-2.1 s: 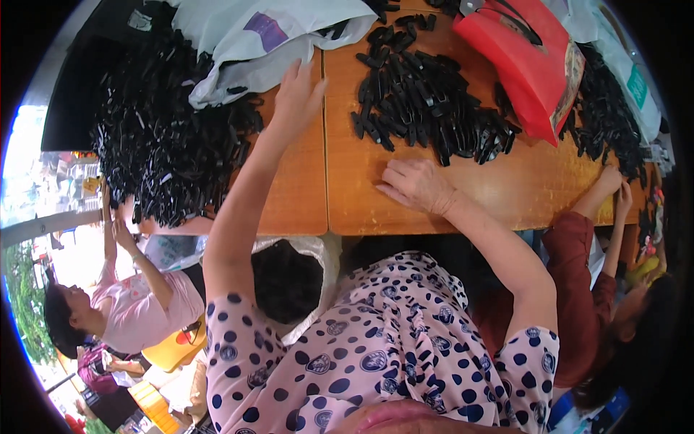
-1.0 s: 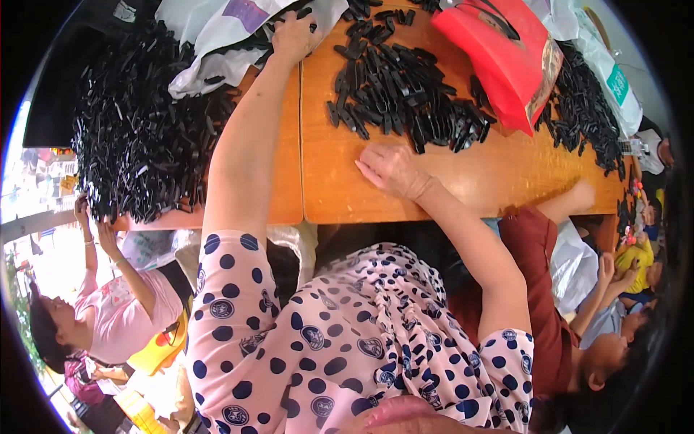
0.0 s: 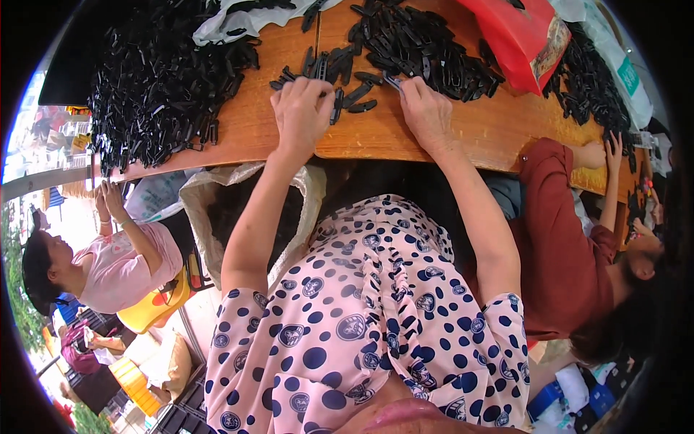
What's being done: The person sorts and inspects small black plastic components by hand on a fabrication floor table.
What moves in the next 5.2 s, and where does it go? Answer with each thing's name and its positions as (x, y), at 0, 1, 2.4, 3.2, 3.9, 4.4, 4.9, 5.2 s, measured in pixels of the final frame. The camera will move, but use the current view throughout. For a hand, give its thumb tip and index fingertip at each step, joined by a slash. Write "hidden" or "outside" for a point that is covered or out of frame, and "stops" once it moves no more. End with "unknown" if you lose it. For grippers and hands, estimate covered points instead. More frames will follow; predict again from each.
black plastic clip piece: (357, 93) (368, 86) (401, 108) (383, 111) hidden hidden hidden hidden
black plastic clip piece: (362, 106) (362, 106) (362, 106) (362, 106) (359, 90) (389, 70) (332, 88) (298, 107)
left hand: (331, 99)/(329, 92) (363, 96)/(363, 90) (408, 128)/(399, 104) (394, 117)/(393, 107) (361, 90)/(359, 90) (387, 83)/(381, 71) (326, 94)/(319, 88) (299, 108)/(291, 103)
right hand: (404, 94)/(407, 90) (441, 86)/(444, 81) (415, 112)/(421, 111) (401, 127)/(404, 121) (411, 98)/(421, 91) (426, 77)/(424, 68) (347, 92)/(343, 84) (310, 112)/(308, 106)

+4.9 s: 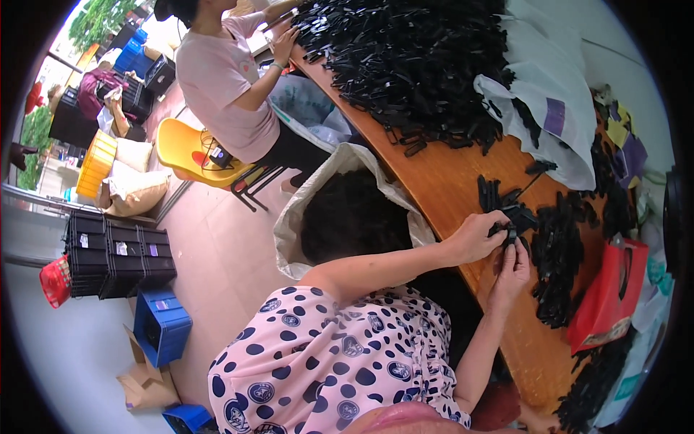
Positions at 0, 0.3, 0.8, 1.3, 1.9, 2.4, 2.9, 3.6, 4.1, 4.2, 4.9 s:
black plastic clip piece: (506, 231) (480, 215) (465, 224) hidden hidden hidden hidden hidden hidden hidden hidden
black plastic clip piece: hidden hidden hidden (503, 238) (504, 254) (496, 255) (498, 249) (468, 227) hidden hidden hidden
black plastic clip piece: hidden hidden hidden (488, 224) (488, 224) (488, 224) (488, 224) (488, 224) (489, 222) (489, 222) (478, 249)
left hand: (505, 235)/(504, 224) (486, 221)/(483, 209) (471, 233)/(471, 222) (377, 212)/(378, 202) (489, 250)/(491, 243) (488, 250)/(493, 242) (498, 256)/(500, 247) (473, 215)/(473, 217) (475, 235)/(478, 229) (474, 241)/(476, 233) (495, 237)/(497, 235)
right hand: (511, 246)/(512, 236) (485, 229)/(487, 224) (468, 238)/(470, 229) (479, 277)/(485, 271) (521, 250)/(526, 250) (498, 268)/(502, 258) (490, 261)/(493, 258) (501, 258)/(511, 256) (534, 262)/(539, 254) (532, 257)/(537, 253) (548, 259)/(556, 246)

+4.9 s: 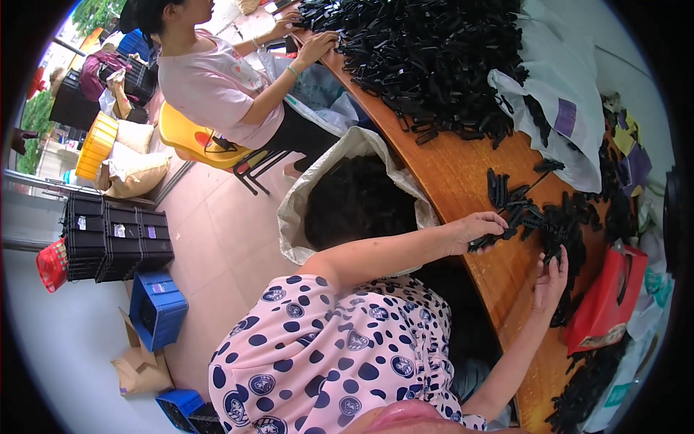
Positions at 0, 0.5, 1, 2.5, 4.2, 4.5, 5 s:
black plastic clip piece: (485, 241) (475, 250) (464, 242) hidden hidden hidden hidden
black oval plastic piece: (551, 258) (495, 258) (485, 233) hidden hidden hidden hidden
black plastic clip piece: hidden hidden hidden hidden (478, 237) (454, 207) hidden
left hand: (501, 230)/(503, 229) (496, 240)/(496, 247) (477, 217)/(488, 231) (508, 220)/(511, 202) (480, 237)/(483, 235) (464, 201)/(466, 207) (490, 189)/(489, 188)
right hand: (551, 256)/(560, 244) (501, 265)/(505, 257) (486, 253)/(493, 242) (533, 232)/(538, 236) (470, 251)/(472, 252) (552, 245)/(557, 240) (565, 240)/(567, 234)

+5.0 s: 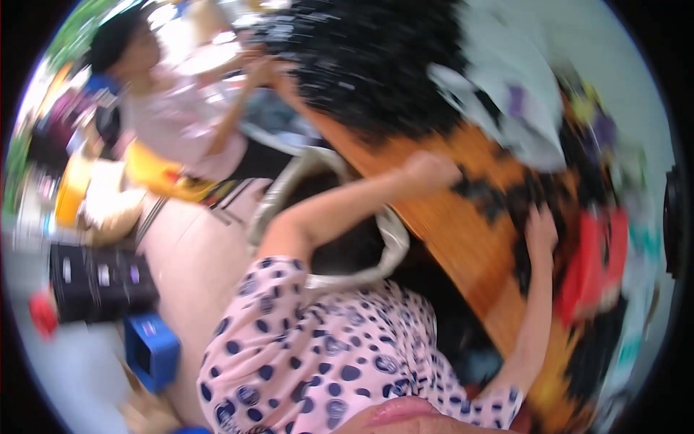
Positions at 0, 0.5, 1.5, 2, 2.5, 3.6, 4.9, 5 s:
black plastic clip piece: hidden (447, 180) (440, 194) (444, 207) (464, 217) (461, 223) (428, 223) (425, 224)
left hand: (443, 179)/(442, 179) (447, 191)/(445, 181) (439, 186)/(437, 189) (443, 198)/(439, 199) (462, 212)/(457, 208) (458, 220)/(453, 218) (430, 225)/(434, 216) (425, 225)/(429, 216)
right hand: (532, 212)/(533, 205) (520, 206)/(521, 197) (541, 212)/(542, 208) (508, 216)/(518, 209) (513, 220)/(523, 215) (517, 221)/(519, 213) (431, 239)/(439, 231) (426, 239)/(433, 232)

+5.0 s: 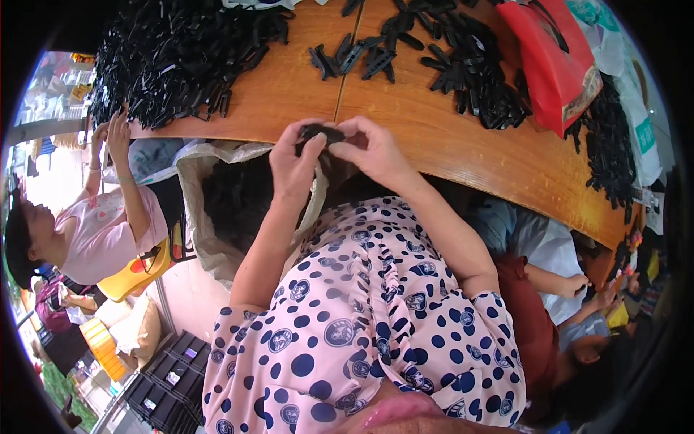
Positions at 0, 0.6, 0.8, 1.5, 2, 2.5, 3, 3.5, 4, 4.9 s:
black oval plastic piece: hidden (409, 42) (411, 46) (379, 93) (359, 94) (356, 100) (351, 108) hidden hidden hidden
black plastic clip piece: hidden hidden hidden hidden (313, 66) (313, 66) (313, 66) (318, 62) (321, 102) (359, 140)
black oval plastic piece: hidden hidden hidden hidden hidden hidden hidden hidden (423, 79) (380, 111)
left hand: (320, 135)/(320, 123) (291, 91)/(293, 74) (314, 68)/(317, 55) (313, 73)/(307, 64) (356, 98)/(346, 83) (364, 109)/(364, 92) (354, 104)/(355, 94) (302, 69)/(304, 62) (325, 83)/(334, 70) (359, 104)/(378, 109)
right hand: (333, 147)/(337, 134) (435, 67)/(428, 54) (430, 62)/(422, 44) (386, 97)/(377, 91) (370, 101)/(362, 94) (367, 114)/(365, 108) (356, 126)/(359, 123) (437, 86)/(430, 75) (424, 86)/(423, 73) (397, 124)/(398, 119)

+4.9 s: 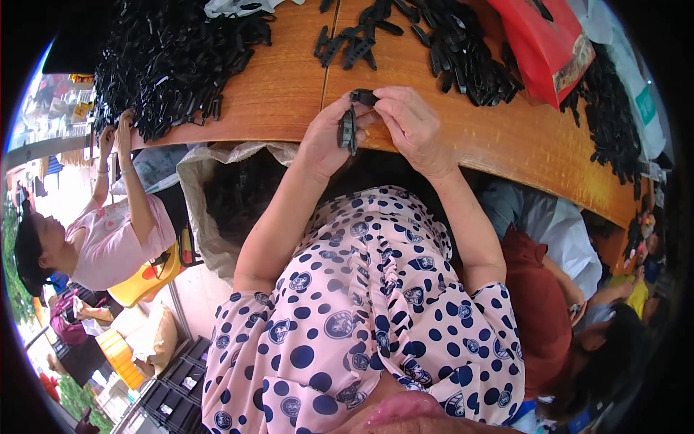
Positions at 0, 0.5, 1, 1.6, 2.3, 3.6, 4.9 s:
black plastic clip piece: (348, 129) (329, 107) (275, 143) hidden hidden hidden hidden
black oval plastic piece: (365, 98) (354, 106) (297, 145) hidden hidden hidden hidden
black plastic clip piece: hidden hidden hidden (365, 54) (394, 73) hidden hidden
black plastic clip piece: hidden hidden hidden hidden hidden (363, 31) (316, 107)
left hand: (347, 94)/(366, 97) (343, 101)/(341, 90) (283, 146)/(282, 134) (359, 61)/(355, 51) (389, 84)/(385, 57) (375, 57)/(367, 47) (315, 107)/(314, 99)
right hand: (385, 109)/(383, 104) (352, 111)/(354, 100) (302, 162)/(309, 149) (443, 91)/(451, 83) (393, 79)/(403, 72) (433, 68)/(427, 57) (334, 118)/(344, 117)

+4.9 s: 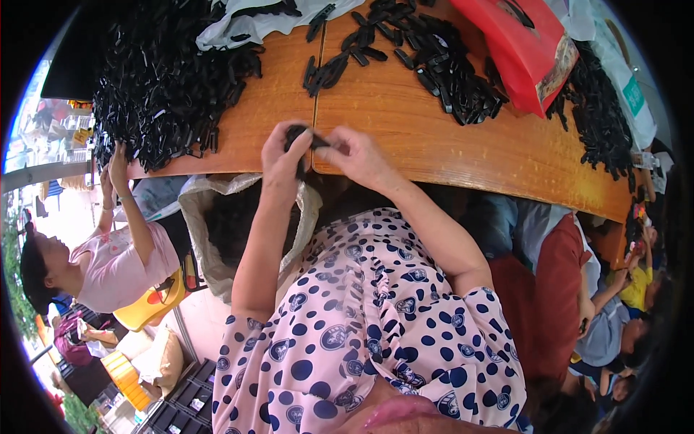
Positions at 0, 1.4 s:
left hand: (305, 139)/(303, 130) (341, 92)/(355, 92)
right hand: (323, 148)/(333, 146) (368, 114)/(369, 99)

